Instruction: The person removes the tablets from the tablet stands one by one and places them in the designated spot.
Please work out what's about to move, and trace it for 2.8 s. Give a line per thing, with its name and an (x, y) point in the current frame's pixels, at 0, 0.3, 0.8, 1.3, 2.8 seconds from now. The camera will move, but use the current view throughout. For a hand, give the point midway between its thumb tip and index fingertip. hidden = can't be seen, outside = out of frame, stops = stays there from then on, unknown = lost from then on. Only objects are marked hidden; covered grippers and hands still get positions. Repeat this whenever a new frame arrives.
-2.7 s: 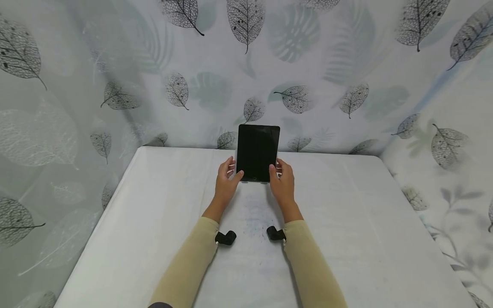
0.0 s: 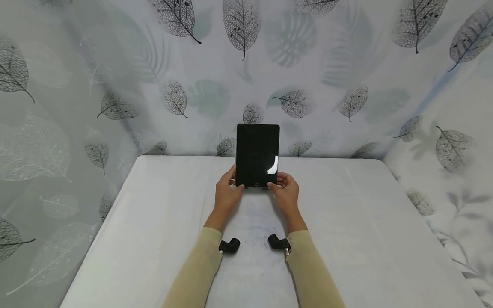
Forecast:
black tablet: (257, 156) (247, 148) (221, 150) (208, 168) (205, 182)
left hand: (241, 175) (232, 169) (208, 170) (194, 184) (192, 195)
right hand: (274, 179) (266, 171) (242, 168) (227, 183) (222, 202)

